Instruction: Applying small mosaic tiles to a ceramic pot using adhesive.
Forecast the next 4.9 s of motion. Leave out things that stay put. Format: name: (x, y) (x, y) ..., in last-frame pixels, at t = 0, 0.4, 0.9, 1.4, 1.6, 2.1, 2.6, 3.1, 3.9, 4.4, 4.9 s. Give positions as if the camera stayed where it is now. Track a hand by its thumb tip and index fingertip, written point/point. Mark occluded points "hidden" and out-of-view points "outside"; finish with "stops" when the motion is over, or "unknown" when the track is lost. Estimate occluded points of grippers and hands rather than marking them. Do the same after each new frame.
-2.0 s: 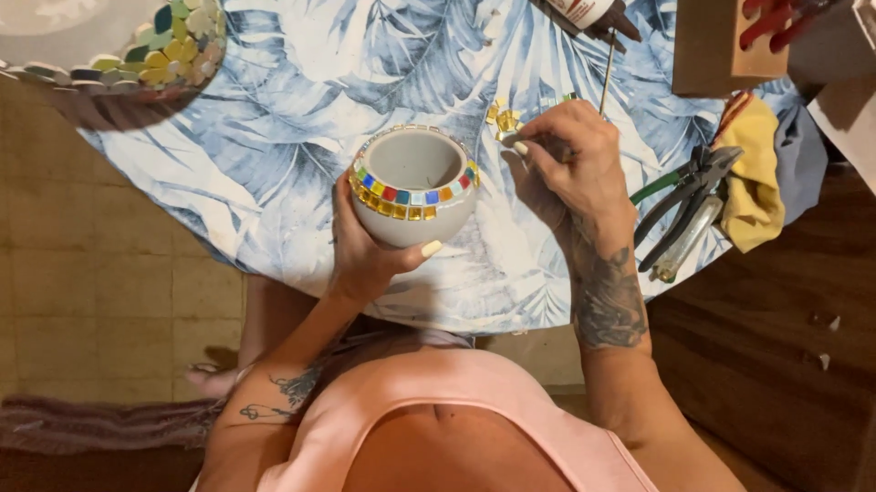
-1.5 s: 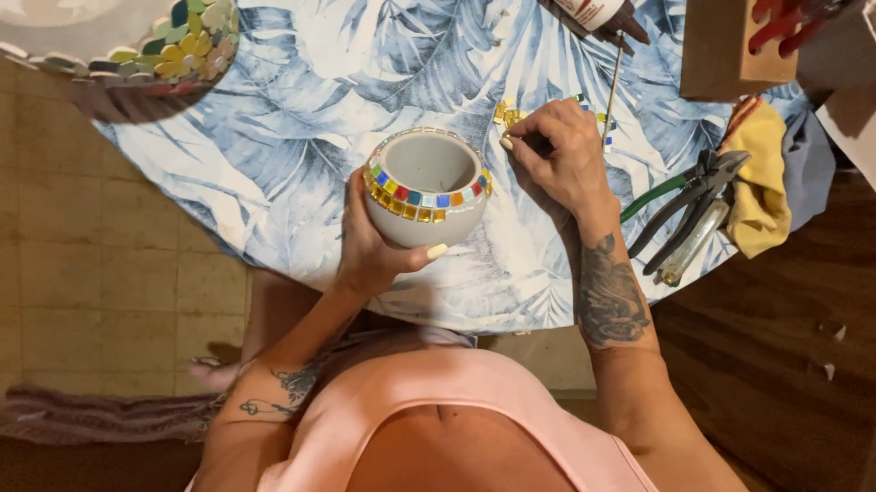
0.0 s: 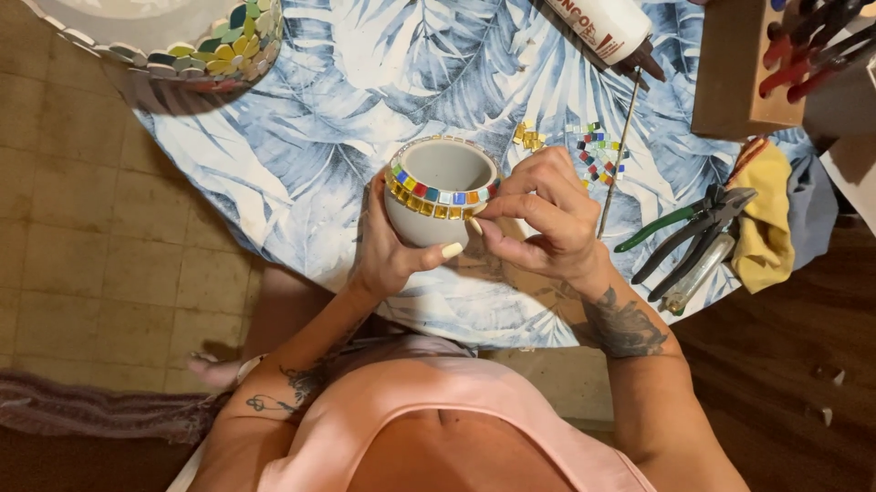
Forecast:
right hand: (475, 216)/(483, 215) (472, 219)/(481, 215) (474, 215)/(483, 214) (477, 216)/(483, 215) (477, 216)/(483, 215) (479, 215)/(484, 215) (480, 216)/(489, 209) (479, 216)/(484, 213) (498, 226)/(493, 228) (495, 222)/(487, 225) (486, 222)/(490, 210)

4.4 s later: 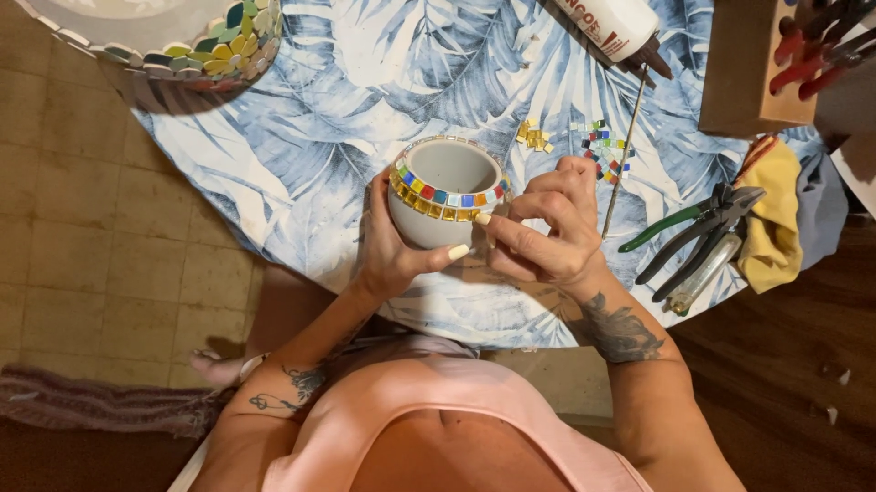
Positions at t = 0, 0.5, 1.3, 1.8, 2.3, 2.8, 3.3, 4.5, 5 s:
right hand: (496, 226)/(488, 229) (487, 226)/(491, 213) (479, 223)/(486, 215) (491, 228)/(489, 226) (492, 224)/(488, 228) (482, 225)/(490, 212) (479, 223)/(485, 214) (499, 227)/(494, 232) (498, 218)/(487, 226)

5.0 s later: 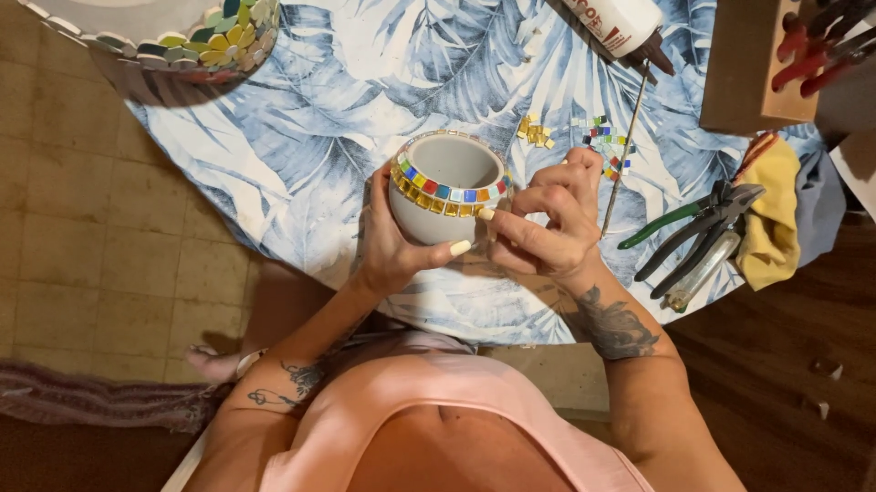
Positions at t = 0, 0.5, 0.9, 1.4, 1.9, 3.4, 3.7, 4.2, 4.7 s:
right hand: (502, 214)/(491, 223) (471, 229)/(495, 206) (464, 229)/(507, 214) (464, 225)/(507, 213) (468, 227)/(506, 212) (468, 229)/(507, 213) (490, 234)/(488, 228) stops

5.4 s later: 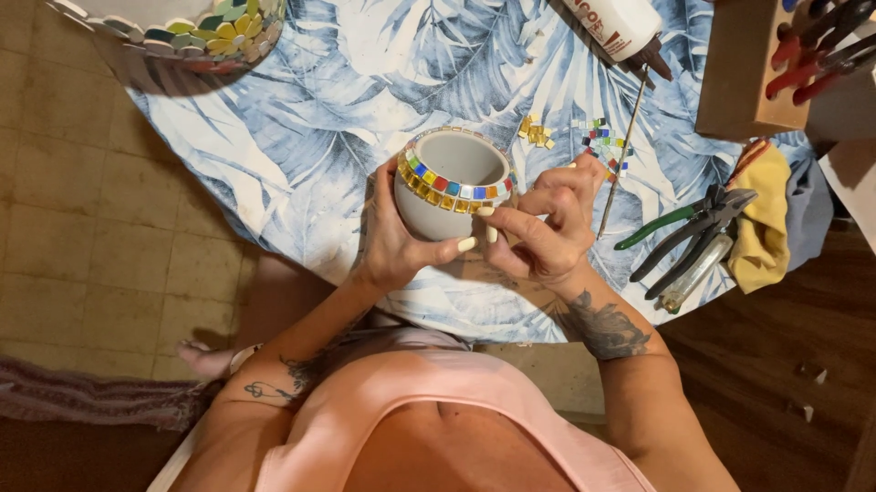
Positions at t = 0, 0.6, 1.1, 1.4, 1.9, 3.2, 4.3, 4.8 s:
small gray ceramic pot with mosaic rim: (452, 183) (452, 183) (452, 183) (449, 182) (489, 179) (456, 189) stops
small gold square mosaic tile: (487, 205) (486, 205) (485, 205) (478, 203) (507, 203) (456, 206) (467, 210) (469, 211)
left hand: (466, 251)/(407, 154) (467, 251)/(409, 155) (464, 252)/(407, 154) (458, 247)/(404, 153) (488, 247)/(432, 143) (483, 247)/(408, 155) (476, 249)/(402, 150) (473, 255)/(404, 156)
right hand: (491, 225)/(487, 218) (500, 223)/(494, 211) (502, 216)/(493, 208) (503, 223)/(516, 186) (498, 238)/(514, 193) (586, 140)/(586, 137) (484, 215)/(497, 202) (485, 215)/(494, 209)

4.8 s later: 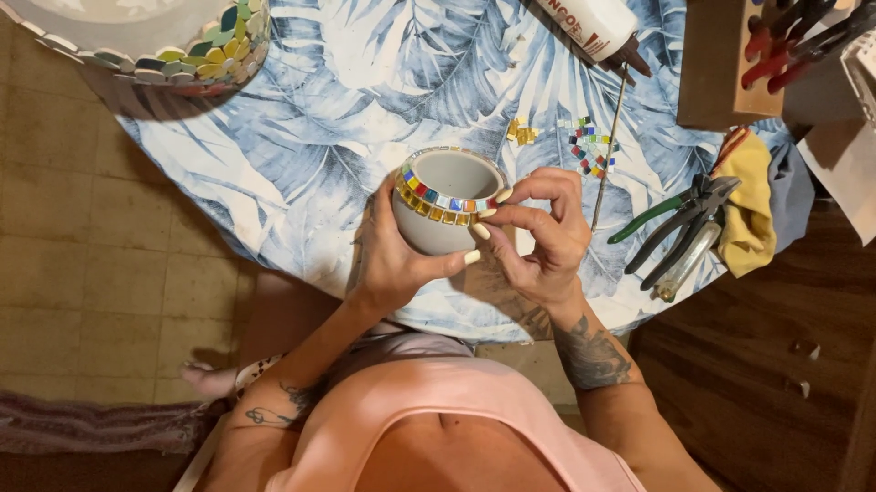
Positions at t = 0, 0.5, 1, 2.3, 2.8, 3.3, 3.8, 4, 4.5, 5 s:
small gold square mosaic tile: (463, 219) (463, 221) (462, 222) (465, 223) (466, 224) (464, 225) (465, 225) (465, 226) (434, 223) (440, 223)
small gold square mosaic tile: (474, 219) (474, 221) (473, 223) (477, 224) (478, 226) (476, 226) (476, 225) (477, 226) (449, 224) (453, 225)
right hand: (479, 223)/(487, 216) (480, 225)/(489, 220) (479, 227)/(487, 221) (491, 253)/(490, 234) (486, 241)/(494, 228) (482, 233)/(491, 227) (488, 239)/(491, 242) (519, 243)/(515, 234) (539, 155)/(538, 144) (519, 128)/(526, 126)

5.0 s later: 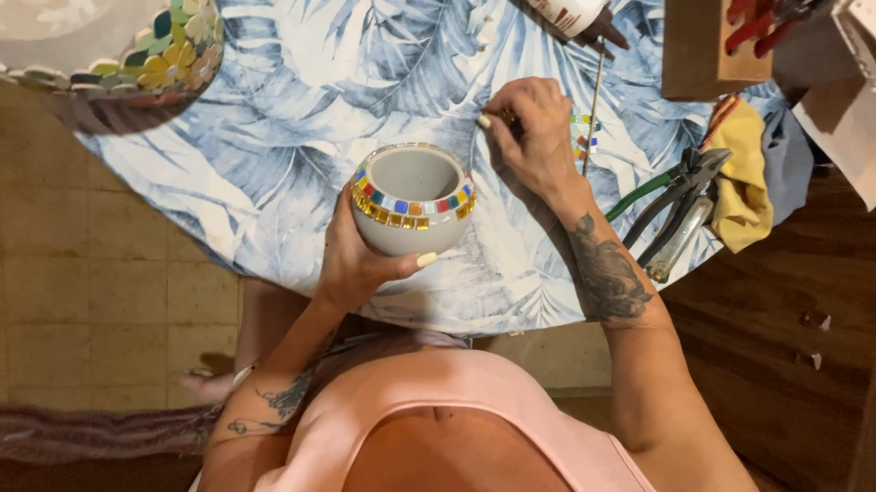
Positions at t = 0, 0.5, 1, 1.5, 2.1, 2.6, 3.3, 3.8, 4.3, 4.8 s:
small gold square mosaic tile: (483, 113) (499, 180) (422, 223) stops
left hand: (423, 257)/(375, 173) (426, 261)/(364, 170) (428, 259)/(361, 167) (418, 265)/(357, 170) stops
right hand: (488, 116)/(495, 114) (494, 187)/(510, 172) (429, 229)/(434, 216) (437, 229)/(442, 225) (435, 232)/(444, 223) (430, 231)/(439, 223) (431, 230)/(439, 222) (432, 230)/(438, 221) (430, 230)/(439, 222) (444, 238)/(440, 236)

